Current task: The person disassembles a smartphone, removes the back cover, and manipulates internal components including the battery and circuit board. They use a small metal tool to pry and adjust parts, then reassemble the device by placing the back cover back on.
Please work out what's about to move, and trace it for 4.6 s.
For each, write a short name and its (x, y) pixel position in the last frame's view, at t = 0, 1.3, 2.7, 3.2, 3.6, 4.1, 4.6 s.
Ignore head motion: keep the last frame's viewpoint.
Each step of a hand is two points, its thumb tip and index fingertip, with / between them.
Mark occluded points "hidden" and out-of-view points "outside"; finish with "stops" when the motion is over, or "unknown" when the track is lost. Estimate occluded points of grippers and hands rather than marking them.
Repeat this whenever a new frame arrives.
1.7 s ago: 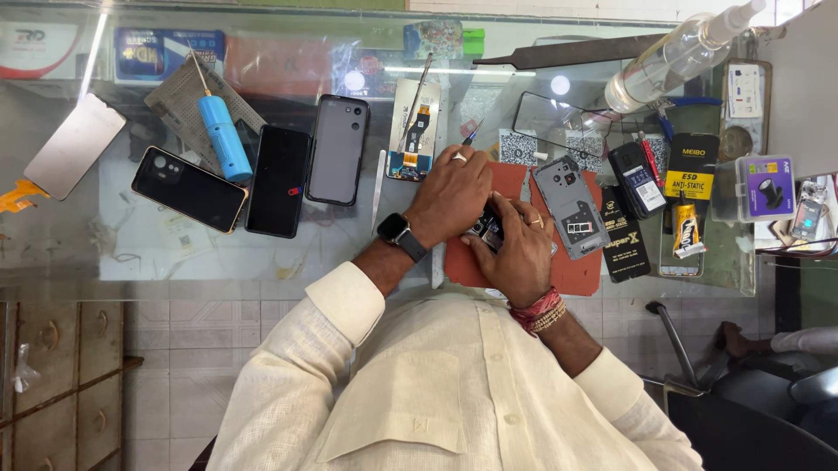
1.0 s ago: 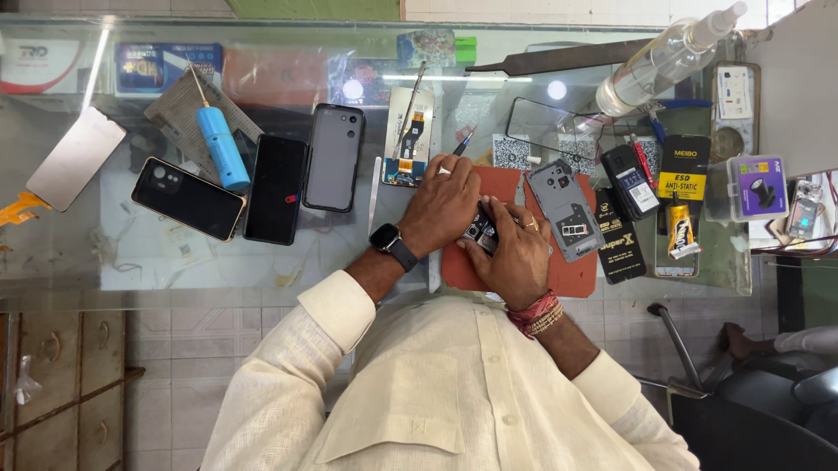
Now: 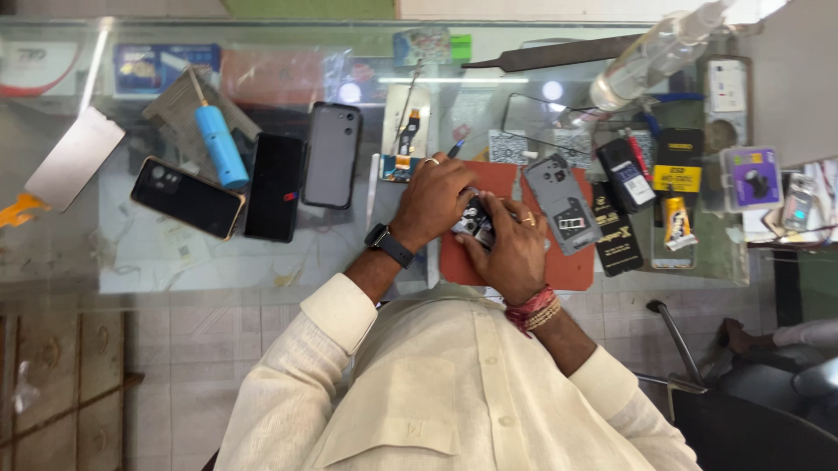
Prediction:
left hand: (470, 192)/(469, 183) (469, 188)/(462, 189) (469, 187)/(476, 176) (488, 183)/(501, 167) (491, 194)/(507, 172) (482, 198)/(506, 169) (478, 191)/(500, 153)
right hand: (456, 238)/(485, 193) (455, 239)/(479, 195) (460, 246)/(486, 193) (476, 247)/(495, 192) (475, 246)/(493, 195) (462, 243)/(485, 204) (459, 244)/(484, 196)

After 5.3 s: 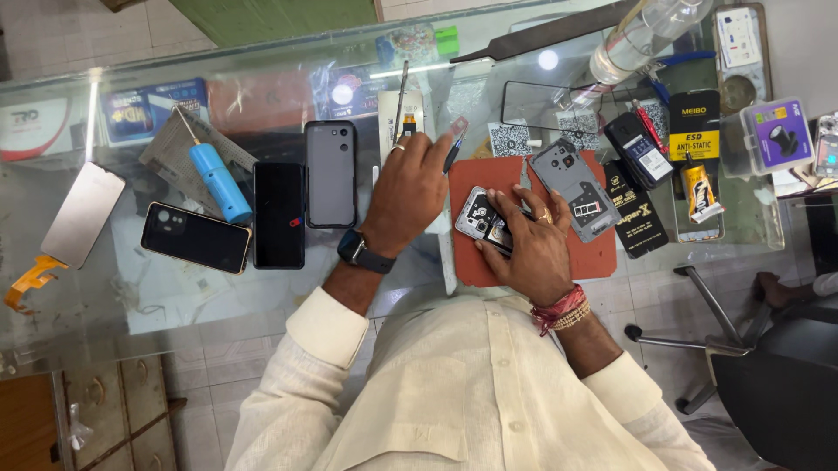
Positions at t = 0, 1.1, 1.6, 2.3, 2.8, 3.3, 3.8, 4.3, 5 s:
smartphone with its back cover off: (498, 228) (504, 228) (519, 230) (517, 234) (518, 235) (510, 230) (514, 228) (511, 236) (489, 252)
left hand: (438, 174)/(446, 140) (486, 224)/(510, 175) (491, 234)/(506, 205) (497, 246)/(520, 210) (498, 248)/(523, 211) (539, 269)/(555, 228) (532, 259)/(548, 209) (481, 217)/(485, 200) (482, 260)/(487, 247)
right hand: (479, 243)/(494, 192) (485, 246)/(526, 182) (504, 257)/(542, 196) (524, 263)/(553, 203) (535, 275)/(572, 221) (540, 274)/(572, 225) (543, 278)/(570, 224) (530, 276)/(555, 237) (507, 265)/(507, 248)

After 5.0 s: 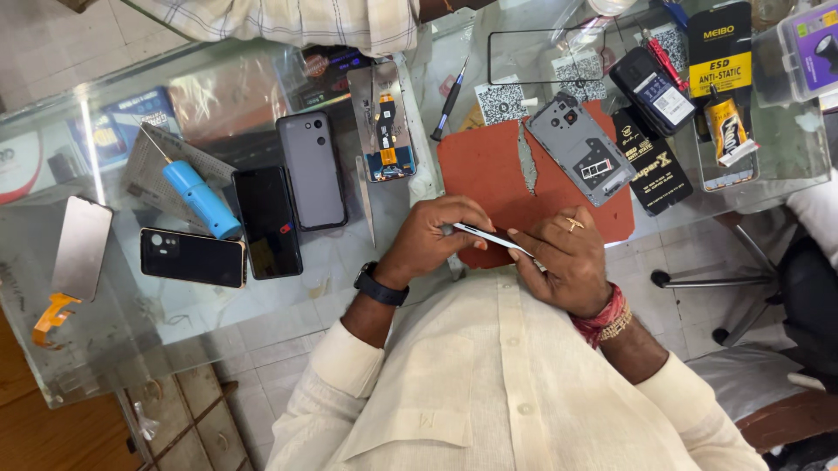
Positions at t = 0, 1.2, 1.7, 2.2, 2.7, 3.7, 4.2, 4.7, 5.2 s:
smartphone with its back cover off: (491, 237) (515, 256) (527, 258) (533, 262) (537, 263) (529, 227) (505, 238) (471, 217) (498, 197)
left hand: (485, 244)/(489, 230) (501, 262)/(499, 244) (536, 271)/(519, 259) (534, 273)/(520, 258) (540, 274)/(533, 255) (502, 226)/(508, 202) (490, 230)/(492, 216) (452, 198)/(463, 193) (418, 187)/(465, 142)
right hand: (512, 249)/(510, 232) (533, 268)/(533, 247) (535, 270)/(535, 247) (546, 277)/(543, 253) (545, 274)/(541, 250) (522, 226)/(532, 215) (497, 234)/(507, 222) (468, 227)/(477, 198) (494, 236)/(478, 216)

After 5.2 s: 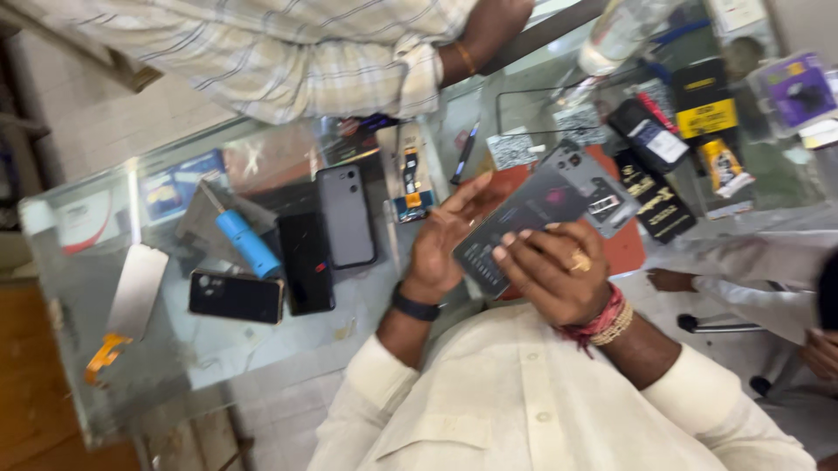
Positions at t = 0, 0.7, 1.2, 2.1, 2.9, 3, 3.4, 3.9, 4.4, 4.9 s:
smartphone with its back cover off: (519, 230) (528, 240) (526, 242) (563, 218) (521, 211) (517, 227) (529, 240) (542, 228) (552, 217) (553, 208)
left hand: (447, 224)/(487, 185) (513, 250)/(513, 238) (515, 251)/(515, 245) (520, 247)/(527, 241) (512, 220)/(508, 200) (514, 224)/(510, 205) (532, 237)/(532, 222) (538, 232)/(535, 215) (552, 222)/(551, 208) (558, 213)/(552, 206)
right hand: (518, 265)/(502, 247) (541, 234)/(554, 194) (545, 218)/(548, 207) (601, 182)/(597, 181) (537, 229)/(530, 217) (551, 230)/(564, 198) (542, 225)/(539, 212) (558, 207)/(552, 201) (565, 195)/(557, 189) (551, 207)/(549, 192)

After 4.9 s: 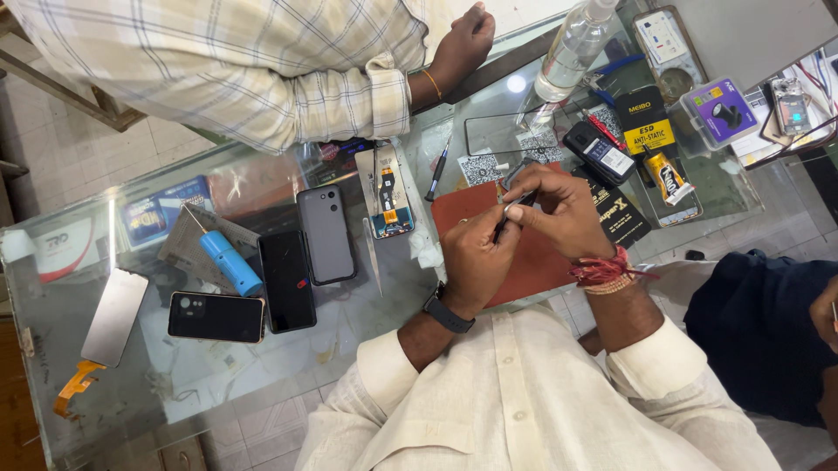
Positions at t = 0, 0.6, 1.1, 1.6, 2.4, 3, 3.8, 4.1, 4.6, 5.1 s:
smartphone with its back cover off: (512, 213) (501, 239) (491, 241) (487, 245) (488, 243) (484, 242) (474, 236) (479, 235) (480, 232) (483, 221)
left hand: (516, 217)/(510, 211) (499, 233)/(496, 215) (481, 233)/(481, 219) (475, 238)/(474, 225) (485, 237)/(484, 223) (480, 230)/(479, 218) (457, 214)/(456, 205) (441, 203)/(441, 196) (452, 209)/(446, 200) (449, 222)/(441, 210)
right hand: (510, 213)/(507, 200) (516, 219)/(501, 211) (538, 195)/(513, 188) (510, 235)/(506, 215) (501, 232)/(498, 221) (502, 222)/(487, 212) (497, 240)/(485, 227) (510, 221)/(511, 220) (493, 230)/(488, 213) (539, 227)/(544, 194)

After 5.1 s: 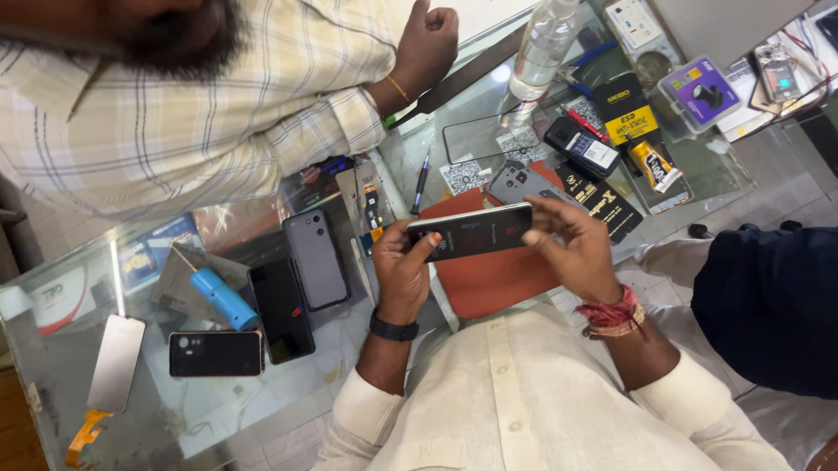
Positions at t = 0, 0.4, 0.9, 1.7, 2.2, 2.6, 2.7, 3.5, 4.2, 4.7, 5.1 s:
smartphone with its back cover off: (470, 233) (480, 248) (492, 268) (462, 252) (471, 260) (474, 255) (474, 254) (471, 252) (482, 244) stops
left hand: (437, 236)/(427, 225) (445, 262)/(438, 251) (476, 283)/(483, 258) (467, 256)/(460, 237) (453, 241)/(438, 221) (461, 232)/(448, 210) (461, 232)/(448, 209) (457, 227)/(447, 215) (471, 210)/(457, 190) stops
right hand: (527, 234)/(528, 200) (523, 250)/(524, 227) (511, 270)/(515, 255) (489, 268)/(489, 249) (490, 272)/(490, 252) (496, 264)/(494, 246) (496, 261)/(495, 244) (497, 254)/(494, 240) (504, 240)/(501, 224) stops

